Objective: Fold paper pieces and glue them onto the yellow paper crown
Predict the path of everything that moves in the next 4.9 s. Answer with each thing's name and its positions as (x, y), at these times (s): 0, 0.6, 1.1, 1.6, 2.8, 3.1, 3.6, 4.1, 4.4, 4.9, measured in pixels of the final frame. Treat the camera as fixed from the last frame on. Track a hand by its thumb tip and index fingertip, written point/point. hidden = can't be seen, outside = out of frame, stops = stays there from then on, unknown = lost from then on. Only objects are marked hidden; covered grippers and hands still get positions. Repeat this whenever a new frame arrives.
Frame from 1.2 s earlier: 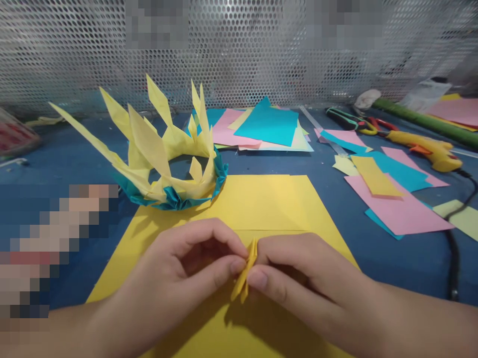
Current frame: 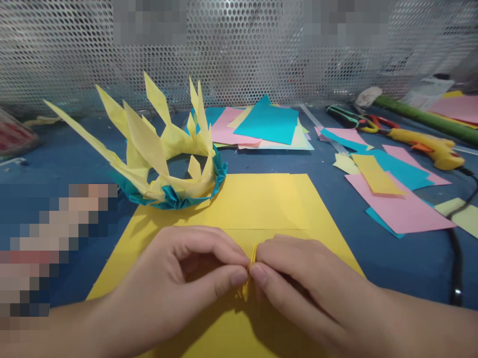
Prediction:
small folded yellow paper flower: (250, 268) (252, 259) (253, 269) (248, 259) (242, 277) (245, 293) (248, 271) (249, 239) (239, 232) (212, 224)
left hand: (245, 270)/(256, 282) (245, 272)/(250, 252) (248, 277)/(258, 264) (233, 260)/(220, 261) (241, 280)/(203, 264) (236, 289)/(213, 295) (239, 267)/(249, 275) (238, 250)/(258, 233) (243, 243)/(260, 235) (226, 231)/(232, 226)
right hand: (248, 265)/(282, 300) (241, 281)/(269, 302) (260, 287)/(284, 301) (263, 277)/(281, 289) (241, 277)/(249, 244) (250, 289)/(249, 297) (266, 272)/(260, 286) (262, 249)/(263, 254) (257, 239)/(247, 242) (222, 235)/(206, 237)

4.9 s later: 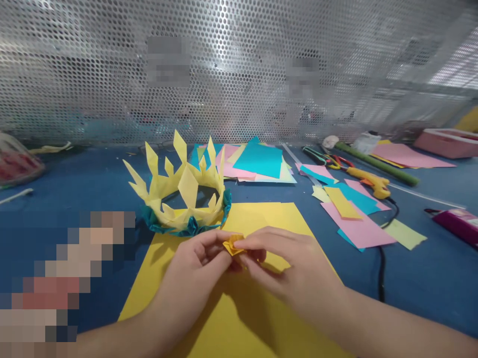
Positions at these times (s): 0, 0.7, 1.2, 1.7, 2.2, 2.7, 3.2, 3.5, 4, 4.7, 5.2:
small folded yellow paper flower: (233, 246) (241, 248) (239, 262) (247, 246) (241, 254) (240, 255) (241, 246) (241, 249) (246, 272) (245, 245) (242, 252)
left hand: (244, 252)/(249, 247) (243, 251)/(251, 228) (245, 263)/(251, 247) (246, 258)/(253, 238) (242, 251)/(258, 242) (249, 244)/(254, 225) (245, 244)/(249, 244) (255, 244)/(258, 254) (258, 247)/(252, 296) (248, 245)/(246, 232) (243, 249)/(251, 242)
right hand: (242, 254)/(231, 256) (243, 250)/(247, 256) (247, 270)/(242, 278) (250, 244)/(258, 263) (252, 257)/(248, 270) (249, 251)/(245, 262) (249, 250)/(248, 263) (252, 258)/(244, 269) (263, 267)/(252, 282) (248, 231)/(253, 245) (254, 248)/(257, 263)

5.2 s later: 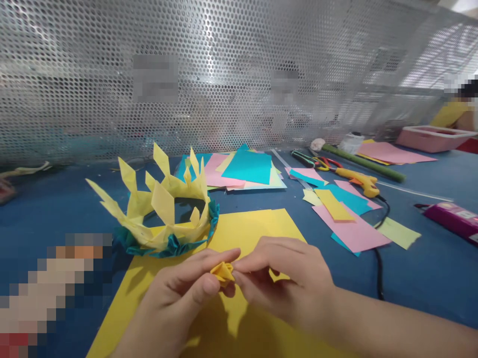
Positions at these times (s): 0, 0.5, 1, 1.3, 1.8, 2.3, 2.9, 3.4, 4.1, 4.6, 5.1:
small folded yellow paper flower: (223, 272) (227, 268) (230, 277) (230, 279) (224, 275) (218, 271) (217, 279) (226, 324) (232, 341) (265, 332) (293, 324)
yellow paper crown with teal trim: (166, 215) (166, 215) (166, 215) (166, 215) (166, 215) (166, 215) (160, 219) (209, 225) (255, 231) stops
yellow hot glue gun: (361, 181) (361, 181) (361, 181) (361, 181) (361, 181) (361, 181) (361, 181) (361, 181) (361, 181) (360, 178) (375, 157)
left hand: (225, 269)/(236, 259) (222, 260)/(239, 248) (233, 263)/(245, 263) (235, 267)/(251, 277) (230, 264)/(241, 270) (245, 273)/(244, 278) (235, 276)/(234, 279) (241, 329)/(247, 332) outside/(258, 352) unknown
right hand: (236, 267)/(240, 285) (248, 285)/(238, 279) (227, 313)/(240, 302) (233, 311)/(249, 305) (232, 300)/(237, 300) (244, 297)/(222, 289) (226, 217)/(195, 202) (245, 212)/(240, 200) (344, 177)/(346, 167) (357, 181)/(363, 179) (371, 163)/(370, 162)

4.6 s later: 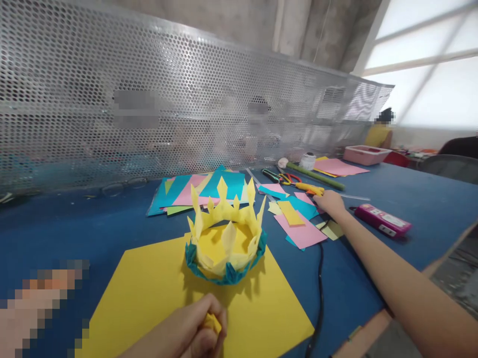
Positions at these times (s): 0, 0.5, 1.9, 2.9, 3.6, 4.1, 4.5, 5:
small folded yellow paper flower: (219, 305) (240, 298) (248, 281) (249, 281) (249, 280) (250, 280) (250, 279) (245, 274)
yellow hot glue gun: (312, 190) (320, 174) (281, 229) (282, 230) (282, 230) (282, 229) (285, 230) (286, 232)
right hand: (309, 193)/(313, 190) (314, 179)/(315, 178) (268, 229)/(278, 226) (271, 226)/(282, 225) (273, 222)/(282, 226) stops

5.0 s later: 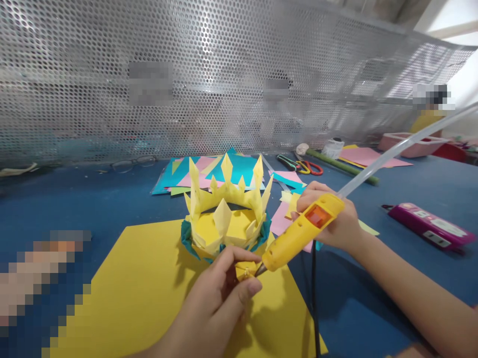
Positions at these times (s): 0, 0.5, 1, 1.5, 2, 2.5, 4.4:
small folded yellow paper flower: (246, 271) (245, 277) (248, 285) (244, 281) (253, 274) (268, 247) (239, 266)
yellow paper crown with teal trim: (226, 225) (226, 225) (226, 225) (226, 225) (226, 225) (226, 225) (210, 232)
yellow hot glue gun: (304, 229) (333, 174) (342, 190) (343, 194) stops
left hand: (258, 272)/(255, 269) (274, 293)/(251, 271) (276, 308)/(252, 278) (287, 310)/(253, 269) (268, 301)/(261, 247) (226, 285)/(214, 282) (228, 300)/(236, 286)
right hand: (288, 214)/(297, 216) (325, 181)/(328, 179) (342, 171)/(342, 162) (260, 268)/(276, 271) (280, 278)/(271, 285) (293, 246)/(275, 249) (259, 280)/(248, 275)

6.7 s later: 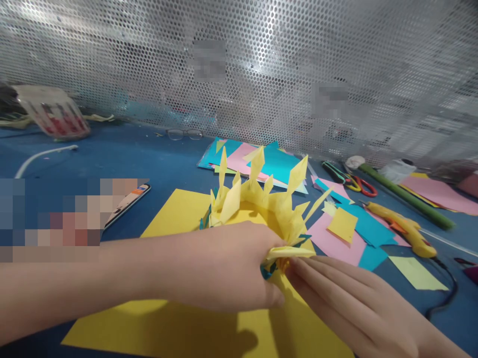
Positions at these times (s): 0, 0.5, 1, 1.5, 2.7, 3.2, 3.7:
left hand: (283, 300)/(279, 275) (282, 302)/(279, 283) (283, 299)/(280, 281) (283, 295)/(285, 281) (281, 303)/(283, 268) (282, 307)/(279, 286) unknown
right hand: (325, 303)/(282, 281) (322, 296)/(281, 279) (324, 295)/(283, 280) (318, 296)/(282, 286) (318, 295)/(280, 276) (322, 289)/(281, 272) (324, 291)/(282, 276)

